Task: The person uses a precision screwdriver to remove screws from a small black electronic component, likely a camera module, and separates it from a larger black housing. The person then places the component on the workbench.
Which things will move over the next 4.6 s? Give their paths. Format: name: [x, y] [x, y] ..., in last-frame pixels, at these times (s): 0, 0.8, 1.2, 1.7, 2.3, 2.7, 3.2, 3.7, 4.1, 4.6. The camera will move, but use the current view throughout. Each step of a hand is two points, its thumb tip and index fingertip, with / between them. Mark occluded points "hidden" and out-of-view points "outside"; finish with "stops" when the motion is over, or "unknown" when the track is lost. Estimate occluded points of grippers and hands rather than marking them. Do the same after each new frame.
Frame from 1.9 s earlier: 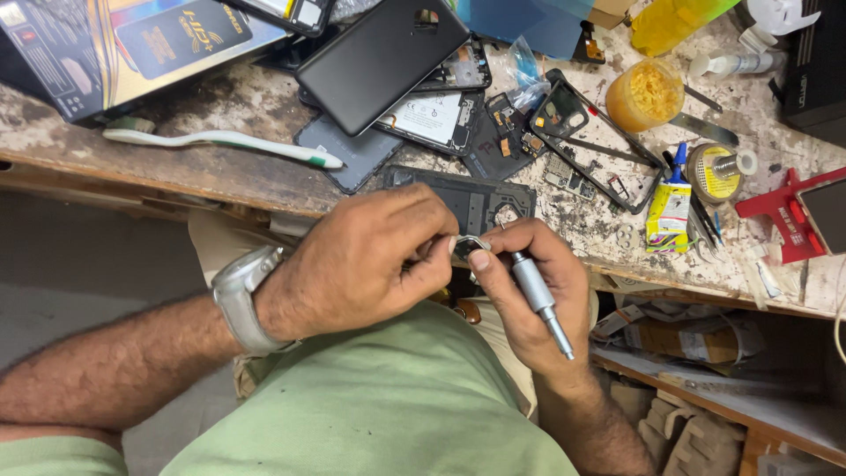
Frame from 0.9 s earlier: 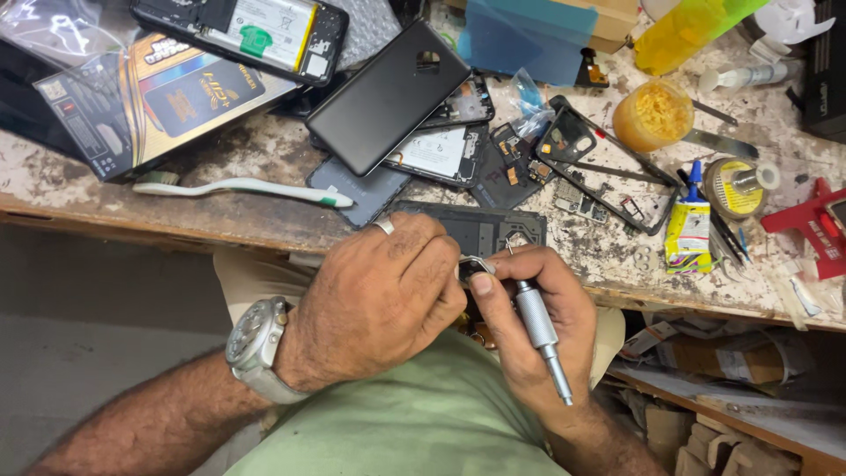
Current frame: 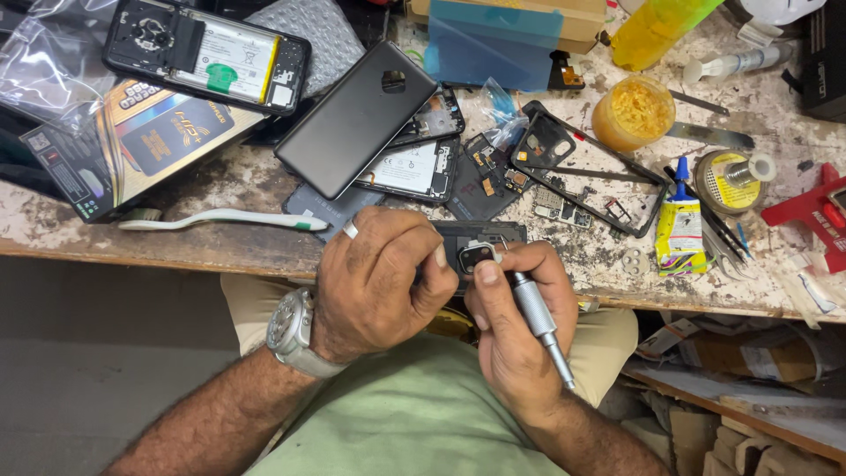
silver precision screwdriver: [535, 311] [518, 318] [502, 325] [504, 312] [523, 307] [516, 322] [512, 317] [511, 317] [599, 305] [553, 295]
small black camera module cover: [476, 258] [446, 282] [443, 278] [445, 268] [466, 257] [458, 269] [457, 264] [456, 290] [453, 241] [455, 242]
left hand: [446, 243]/[433, 232] [424, 284]/[416, 272] [432, 296]/[413, 282] [437, 275]/[420, 263] [435, 269]/[429, 258] [436, 265]/[433, 263] [431, 264]/[431, 260] [443, 304]/[436, 284] [444, 239]/[455, 220] [454, 248]/[469, 221]
right hand: [486, 272]/[498, 268] [460, 290]/[469, 287] [450, 289]/[463, 290] [456, 275]/[464, 277] [479, 270]/[486, 270] [471, 281]/[485, 282] [466, 279]/[479, 280] [466, 306]/[477, 288] [559, 247]/[543, 223] [509, 268]/[535, 260]

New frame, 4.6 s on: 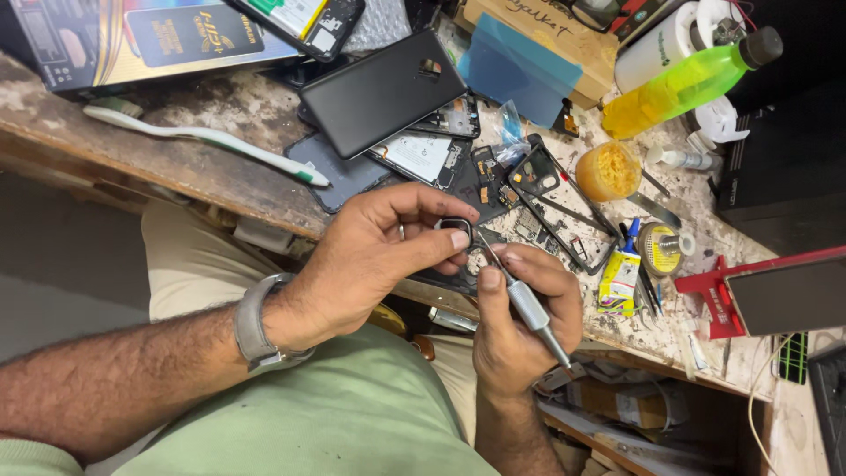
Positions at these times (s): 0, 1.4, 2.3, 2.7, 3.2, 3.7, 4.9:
silver precision screwdriver: [525, 303] [493, 313] [512, 301] [522, 288] [479, 249] [479, 250] [542, 298]
small black camera module cover: [455, 234] [446, 241] [445, 248] [447, 247] [455, 218] [480, 213] [465, 223]
left hand: [454, 239]/[471, 219] [440, 240]/[429, 232] [443, 250]/[431, 239] [442, 251]/[437, 240] [451, 226]/[444, 213] [471, 218]/[479, 202] [462, 225]/[470, 209]
right hand: [491, 271]/[517, 269] [465, 268]/[485, 269] [477, 268]/[495, 269] [493, 252]/[494, 239] [475, 224]/[474, 213] [484, 209]/[492, 199] [510, 264]/[534, 258]

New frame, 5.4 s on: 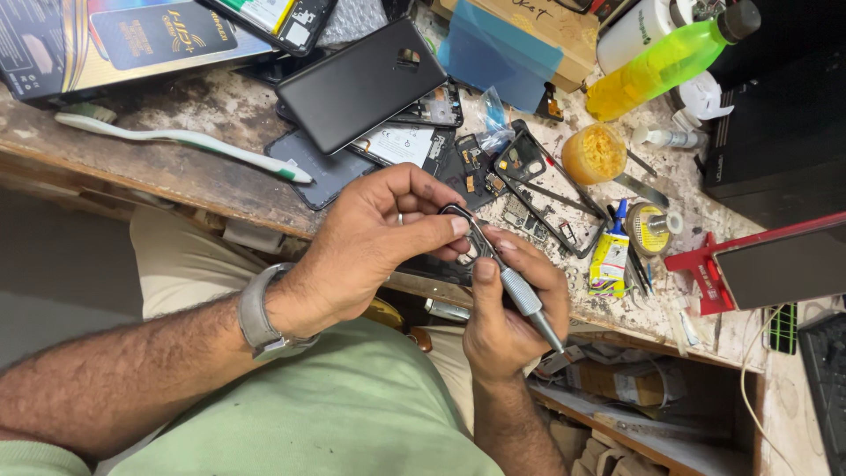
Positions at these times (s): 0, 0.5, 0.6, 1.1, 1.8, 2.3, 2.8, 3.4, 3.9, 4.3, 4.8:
silver precision screwdriver: [521, 291] [512, 292] [512, 292] [515, 283] [517, 282] [510, 294] [511, 286] [532, 273] [496, 271] [466, 268] [558, 250]
small black camera module cover: [455, 219] [449, 225] [448, 225] [441, 227] [443, 233] [444, 233] [441, 236] [440, 233] [441, 234] [445, 228] [458, 226]
left hand: [451, 222]/[455, 208] [449, 229]/[452, 212] [447, 231]/[450, 214] [441, 232]/[444, 217] [441, 239]/[447, 224] [443, 239]/[448, 224] [441, 243]/[443, 231] [446, 242]/[446, 216] [445, 241]/[430, 203] [439, 243]/[431, 202] [457, 236]/[463, 209]
right hand: [484, 260]/[508, 252] [480, 257]/[498, 252] [480, 258]/[498, 253] [478, 255]/[494, 250] [481, 260]/[498, 253] [476, 261]/[492, 256] [471, 258]/[487, 256] [505, 245]/[514, 235] [463, 247]/[479, 238] [450, 254]/[457, 239] [534, 222]/[548, 220]

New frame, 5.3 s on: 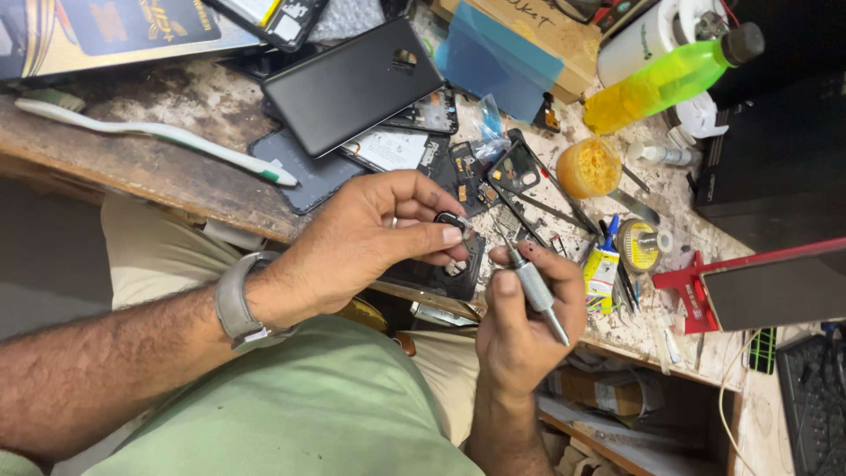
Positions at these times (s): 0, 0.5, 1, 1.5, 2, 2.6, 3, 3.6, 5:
silver precision screwdriver: [534, 287] [525, 288] [522, 283] [521, 279] [538, 273] [486, 277] [483, 271] [514, 251] [490, 280]
small black camera module cover: [451, 223] [455, 228] [445, 232] [442, 238] [432, 244] [440, 248] [443, 241] [435, 254] [441, 242]
left hand: [448, 232]/[457, 217] [454, 236]/[462, 223] [448, 240]/[453, 230] [443, 246]/[449, 236] [433, 256]/[441, 185] [437, 261]/[459, 182] [436, 256]/[453, 174] [434, 268]/[452, 209] [439, 258]/[458, 225]
right hand: [508, 272]/[534, 255] [496, 271]/[515, 256] [492, 267]/[506, 253] [490, 265]/[502, 249] [508, 252]/[520, 239] [462, 256]/[477, 241] [459, 248]/[478, 241] [472, 248]/[502, 232] [458, 251]/[462, 248]

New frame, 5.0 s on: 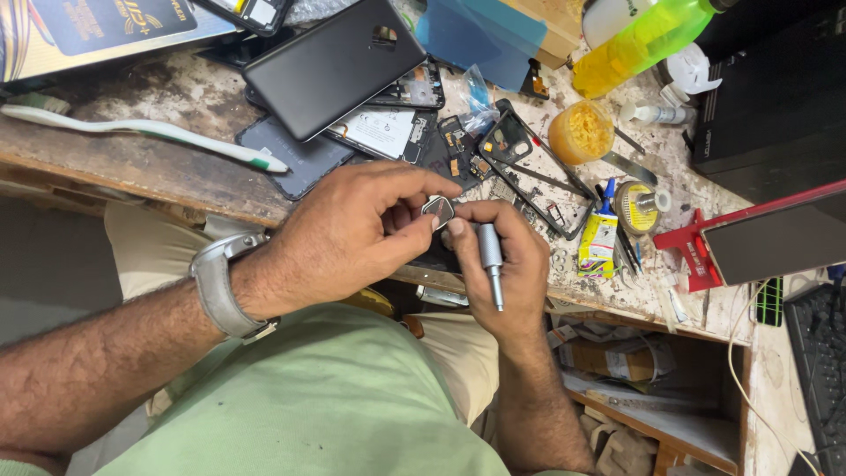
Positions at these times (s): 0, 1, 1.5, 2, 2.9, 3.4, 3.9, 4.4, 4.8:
silver precision screwdriver: [489, 246] [555, 221] [532, 276] [512, 287] [514, 284] [521, 262] [492, 260] [494, 255] [505, 250]
small black camera module cover: [438, 212] [442, 219] [454, 226] [450, 227] [438, 237] stops
left hand: [436, 225]/[452, 192] [439, 229]/[451, 203] [452, 235]/[460, 222] [454, 236]/[454, 229] [446, 246]/[451, 239] [443, 245]/[453, 189] [440, 254]/[449, 217] [432, 239]/[442, 215] [433, 242]/[443, 218]
right hand: [455, 220]/[459, 217] [543, 192]/[545, 186] [504, 256]/[530, 244] [483, 265]/[508, 255] [482, 265]/[500, 259] [490, 236]/[487, 220] [470, 231]/[474, 227] [474, 235]/[477, 231] [478, 235]/[479, 233]

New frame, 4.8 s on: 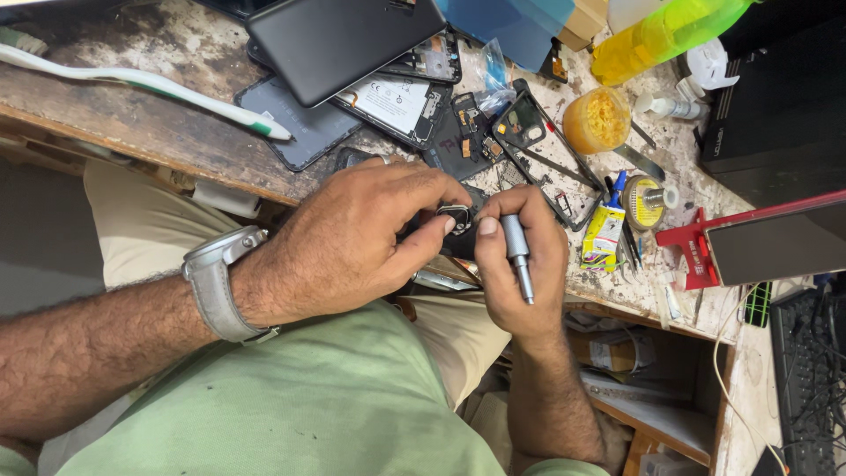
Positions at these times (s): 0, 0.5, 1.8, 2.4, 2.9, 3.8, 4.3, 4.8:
silver precision screwdriver: [514, 238] [549, 228] [488, 252] [553, 234] [565, 264] [548, 263] [541, 257] [547, 261]
left hand: [444, 225]/[455, 201] [443, 230]/[455, 204] [453, 239]/[465, 201] [451, 226]/[462, 196] [461, 221]/[464, 200] [460, 228]/[459, 215] [455, 229]/[453, 215] [457, 236]/[458, 219]
right hand: [487, 221]/[489, 219] [529, 196]/[529, 209] [478, 228]/[484, 218] [525, 219]/[524, 221] [540, 226]/[568, 218] [500, 235]/[538, 240] [492, 232]/[529, 234] [499, 236]/[536, 237]

